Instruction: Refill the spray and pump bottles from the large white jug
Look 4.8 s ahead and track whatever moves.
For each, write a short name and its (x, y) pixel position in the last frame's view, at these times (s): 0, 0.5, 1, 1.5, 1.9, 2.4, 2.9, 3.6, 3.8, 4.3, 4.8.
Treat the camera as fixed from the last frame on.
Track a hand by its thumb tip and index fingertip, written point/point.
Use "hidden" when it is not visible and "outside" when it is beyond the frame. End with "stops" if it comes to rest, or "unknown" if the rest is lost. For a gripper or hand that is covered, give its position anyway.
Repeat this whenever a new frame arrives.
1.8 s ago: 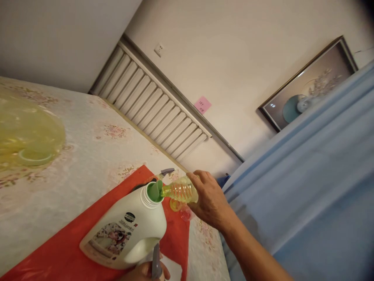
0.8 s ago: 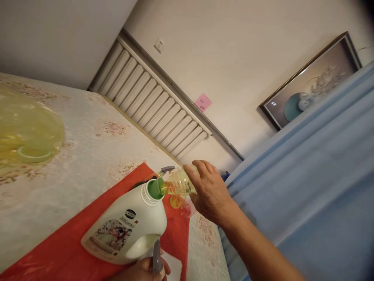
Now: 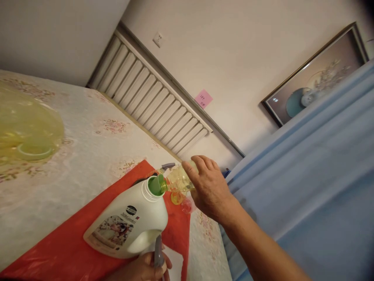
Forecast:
yellow ribbed spray bottle: (181, 179) (180, 179) (182, 190) (201, 212) (211, 264) outside outside outside outside outside outside
grey spray head with pink trigger: (158, 252) (158, 253) (158, 252) (163, 263) (173, 261) (196, 270) outside outside outside (211, 275) (211, 270)
left hand: (167, 267)/(168, 266) (167, 268)/(168, 264) (167, 267)/(168, 266) (173, 274)/(173, 276) (191, 271)/(184, 260) (220, 278)/(208, 255) outside/(220, 272) outside outside outside/(210, 264) outside/(209, 263)
right hand: (199, 185)/(183, 165) (198, 187)/(183, 167) (185, 200)/(184, 173) (195, 227)/(202, 197) outside/(214, 245) outside/(208, 272) outside outside outside outside outside

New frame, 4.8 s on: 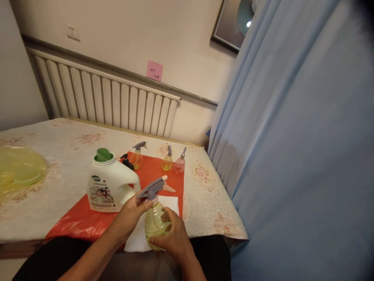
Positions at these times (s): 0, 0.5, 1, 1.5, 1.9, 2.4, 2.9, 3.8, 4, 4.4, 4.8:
yellow ribbed spray bottle: (157, 226) (156, 229) (156, 229) (156, 229) (156, 229) (153, 231) (153, 232) (151, 236) stops
left hand: (155, 198)/(157, 187) (154, 200)/(159, 190) (156, 201)/(157, 192) (156, 202)/(157, 195) (156, 204)/(157, 197) (155, 201)/(157, 198) (153, 199)/(156, 194) (156, 202)/(160, 199) (158, 201)/(161, 199) (156, 200)/(159, 196) (157, 198)/(159, 194)
right hand: (151, 243)/(161, 210) (149, 245)/(159, 211) (149, 244)/(158, 211) (149, 244)/(159, 212) (149, 245)/(160, 211) (147, 246)/(154, 217) (148, 245)/(152, 218) (151, 251)/(152, 224) stops

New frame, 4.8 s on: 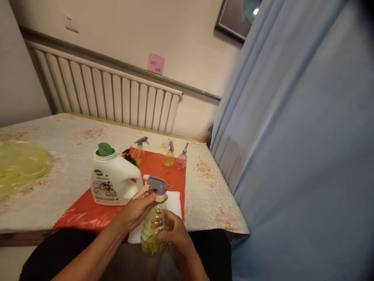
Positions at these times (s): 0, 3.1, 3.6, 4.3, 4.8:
yellow ribbed spray bottle: (154, 230) (142, 164) stops
grey spray head with pink trigger: (156, 185) (143, 149) stops
pink spray bottle: (181, 161) (180, 159) (182, 158) (174, 185) (153, 232)
grey spray head with green trigger: (185, 148) (185, 148) (185, 148) (186, 162) (163, 192)
right hand: (155, 242)/(155, 216) (177, 163)/(186, 160) (178, 160)/(185, 158) (173, 187)/(179, 177) (155, 246)/(157, 211)

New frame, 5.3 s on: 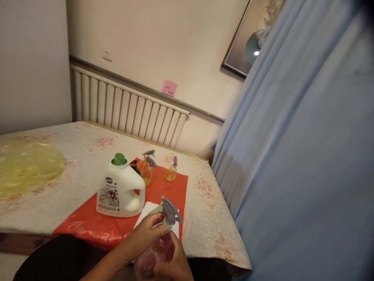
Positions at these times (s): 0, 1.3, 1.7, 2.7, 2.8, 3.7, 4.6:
pink spray bottle: (154, 256) (155, 254) (154, 257) (149, 264) (149, 264) (150, 263) (153, 256)
grey spray head with green trigger: (170, 211) (169, 214) (166, 219) (164, 217) (164, 217) (161, 215) (148, 188)
left hand: (170, 225)/(175, 218) (160, 222)/(158, 222) (160, 219)/(162, 215) (164, 238)/(164, 225) (163, 235)/(166, 223) (163, 235)/(160, 224) (155, 200)/(155, 198)

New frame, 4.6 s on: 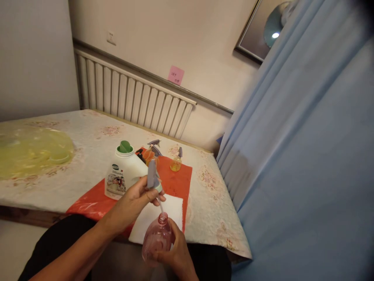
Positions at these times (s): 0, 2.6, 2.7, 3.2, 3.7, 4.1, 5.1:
pink spray bottle: (157, 240) (141, 146) (141, 147) (141, 146) (141, 145) (141, 144) (136, 142)
grey spray head with green trigger: (154, 176) hidden (148, 189) (147, 189) (148, 189) (149, 190) (152, 191)
right hand: (155, 257)/(160, 221) (149, 151)/(139, 137) (149, 151)/(139, 137) (150, 149)/(139, 136) (151, 148)/(140, 134) (151, 147)/(140, 133) (148, 143)/(135, 131)

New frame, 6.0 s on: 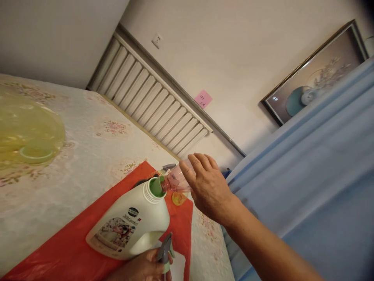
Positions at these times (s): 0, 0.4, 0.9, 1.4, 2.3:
pink spray bottle: (179, 179) (179, 179) (181, 187) (198, 229) outside
grey spray head with green trigger: (165, 251) (165, 250) (164, 254) outside (209, 256)
left hand: (168, 265)/(169, 261) (168, 266)/(170, 261) (168, 270)/(169, 265) outside outside/(211, 255)
right hand: (195, 182)/(180, 163) (193, 183)/(181, 163) (187, 196)/(183, 172) (195, 244)/(200, 208) outside/(198, 275)

